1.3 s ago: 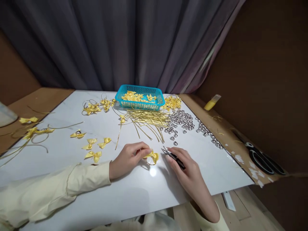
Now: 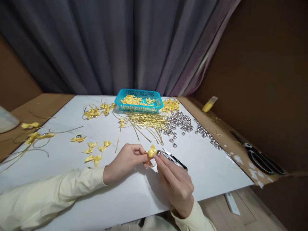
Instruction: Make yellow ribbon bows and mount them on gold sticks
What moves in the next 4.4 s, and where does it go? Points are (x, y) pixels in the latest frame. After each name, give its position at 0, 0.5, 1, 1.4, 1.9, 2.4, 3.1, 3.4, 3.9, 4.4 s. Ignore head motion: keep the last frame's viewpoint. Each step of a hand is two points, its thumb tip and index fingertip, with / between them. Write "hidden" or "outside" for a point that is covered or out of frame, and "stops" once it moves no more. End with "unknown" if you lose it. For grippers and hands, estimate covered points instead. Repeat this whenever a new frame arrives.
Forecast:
yellow ribbon bow with bell and gold loop: (153, 152) (152, 158) (147, 166) (149, 165) (148, 160) (151, 161) (145, 150) (148, 153) (147, 157) (149, 158)
left hand: (151, 155)/(148, 160) (153, 150)/(156, 153) (154, 157)/(149, 162) (155, 157)/(150, 162) (154, 155)/(153, 156) (154, 154)/(158, 156) (147, 145)/(148, 148) (150, 151)/(150, 155) (152, 151)/(150, 159) (153, 154)/(151, 161)
right hand: (161, 166)/(155, 157) (163, 165)/(156, 160) (158, 168)/(149, 162) (158, 167)/(150, 159) (161, 161)/(160, 149) (166, 156)/(164, 150) (157, 159)/(157, 157) (163, 155)/(161, 148) (153, 164)/(152, 154) (152, 163)/(150, 161)

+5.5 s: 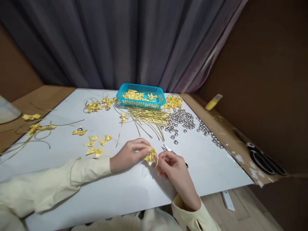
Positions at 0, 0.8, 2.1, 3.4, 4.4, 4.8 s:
yellow ribbon bow with bell and gold loop: (151, 156) (149, 158) (147, 161) (154, 160) (154, 158) (152, 154)
left hand: (152, 149)/(154, 155) (151, 153)/(152, 159) (154, 166)/(153, 162) (154, 155)/(147, 165) (157, 152)/(146, 163) (158, 150)/(146, 157)
right hand: (152, 156)/(157, 163) (147, 161)/(152, 168) (154, 161)/(154, 162) (154, 164)/(157, 161) (156, 162)/(157, 154) (152, 158)/(153, 154)

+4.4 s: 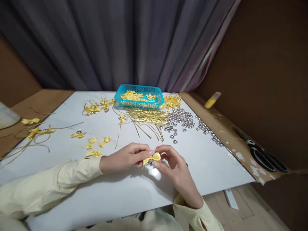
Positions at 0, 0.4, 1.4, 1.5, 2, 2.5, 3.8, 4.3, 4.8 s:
left hand: (155, 152)/(145, 164) (156, 150)/(144, 157) (153, 159)/(153, 151) (154, 161)/(154, 152) (153, 157)/(157, 151) (151, 153)/(154, 145) (89, 224)/(122, 200) (91, 223)/(123, 195) (92, 222)/(124, 193)
right hand: (154, 162)/(156, 155) (150, 159)/(151, 154) (162, 158)/(153, 158) (164, 159)/(153, 159) (168, 160)/(157, 154) (168, 155)/(160, 150) unknown

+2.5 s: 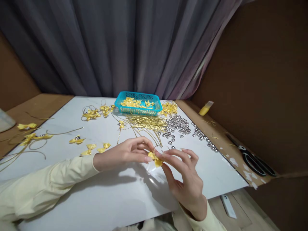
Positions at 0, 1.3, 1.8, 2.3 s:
left hand: (153, 158)/(155, 151) outside/(123, 208) outside/(124, 203) outside/(124, 202)

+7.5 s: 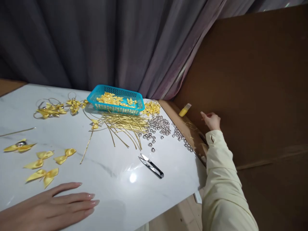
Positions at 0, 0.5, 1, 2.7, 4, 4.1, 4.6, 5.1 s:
small yellow bottle with clear cap: (185, 110) (182, 108) (175, 102) (95, 138) (91, 139) stops

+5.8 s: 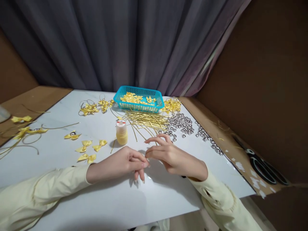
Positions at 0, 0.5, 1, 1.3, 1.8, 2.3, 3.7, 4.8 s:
left hand: (150, 165)/(150, 171) (147, 169)/(143, 180) (147, 169)/(140, 180) (141, 164)/(142, 172) (140, 168)/(130, 178) (139, 165)/(132, 175) (138, 166)/(138, 173) (129, 161)/(121, 165)
right hand: (166, 158)/(149, 165) (157, 161)/(150, 169) (155, 158)/(149, 162) (158, 147)/(152, 151) (147, 161)/(142, 167) (144, 161)/(143, 165) (140, 165)/(141, 170) (154, 142)/(151, 148)

